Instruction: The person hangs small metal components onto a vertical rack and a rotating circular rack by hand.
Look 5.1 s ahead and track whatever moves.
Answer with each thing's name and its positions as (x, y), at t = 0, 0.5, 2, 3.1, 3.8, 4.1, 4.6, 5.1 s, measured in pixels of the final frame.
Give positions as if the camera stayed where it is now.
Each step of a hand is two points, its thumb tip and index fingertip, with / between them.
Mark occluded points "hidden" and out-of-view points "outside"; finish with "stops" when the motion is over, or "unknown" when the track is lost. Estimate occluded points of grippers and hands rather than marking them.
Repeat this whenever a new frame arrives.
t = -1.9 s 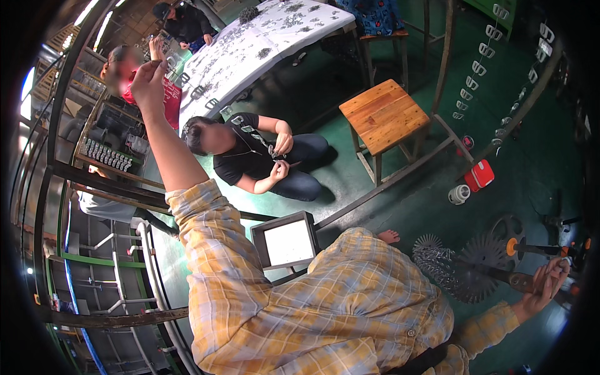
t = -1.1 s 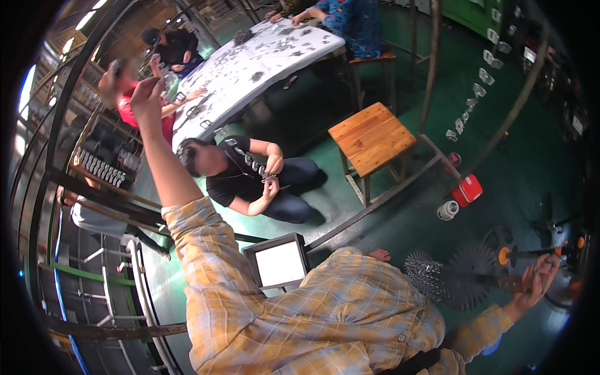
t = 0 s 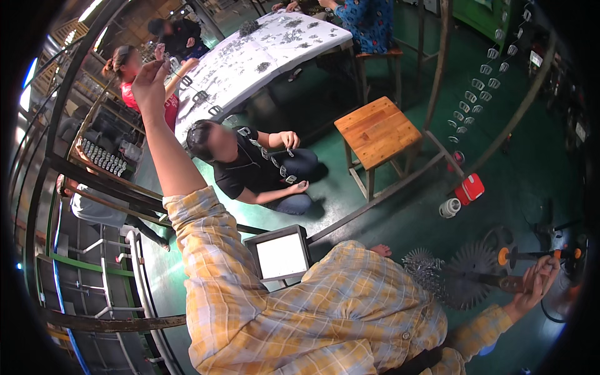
circular spoked metal rack with handle: (472, 276) (472, 274) (491, 261) (495, 250) (495, 261) (494, 263) (496, 266) (494, 261)
string of metal buckles: (237, 128) (253, 126) (444, 213) (432, 253) hidden hidden hidden hidden
string of metal buckles: (487, 64) (487, 64) (487, 64) (487, 64) (487, 64) (487, 64) (536, 27) (498, 50)
left hand: (166, 64)/(162, 62) (195, 63)/(191, 59) (453, 206)/(453, 203) (442, 251)/(446, 249) (497, 68)/(500, 65) unknown
right hand: (539, 275)/(551, 255) (542, 275)/(550, 259) (536, 279)/(536, 277) (536, 276)/(537, 274) (531, 273)/(531, 273) (531, 270)/(532, 270) (530, 274)/(531, 274) (532, 276)/(532, 276)

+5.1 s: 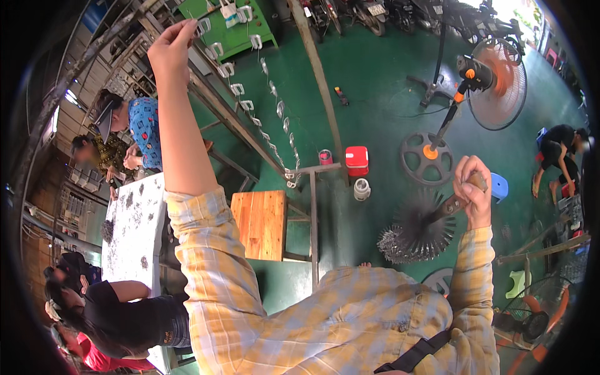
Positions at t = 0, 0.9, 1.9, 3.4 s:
string of metal buckles: (242, 98) (352, 216) (387, 240) hidden
string of metal buckles: (276, 98) (276, 98) (276, 98) (285, 69)
left hand: (193, 22)/(192, 22) (345, 199)/(345, 196) (387, 229)/(388, 226) outside

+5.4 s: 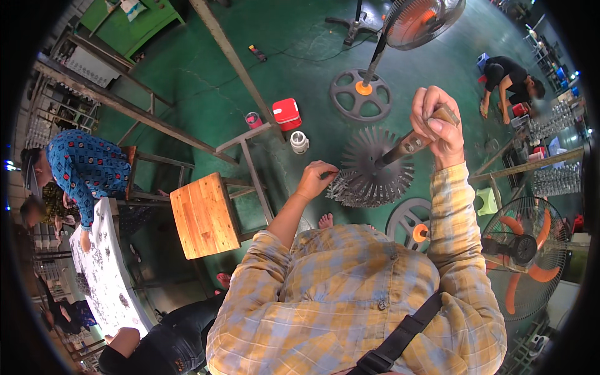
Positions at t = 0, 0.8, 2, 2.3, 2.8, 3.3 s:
circular spoked metal rack with handle: (380, 164) (365, 169) (379, 194) (387, 198) (390, 199) (394, 195)
string of metal buckles: (335, 187) (333, 191) (343, 214) (330, 247) outside outside
left hand: (335, 175)/(336, 170) (341, 170)/(342, 166) (331, 185)/(327, 181) (308, 221)/(302, 216) outside unknown
right hand: (437, 124)/(431, 117) (445, 112)/(437, 105) (414, 109)/(406, 98) (409, 117)/(404, 107) (390, 118)/(390, 111) (386, 117)/(386, 110)

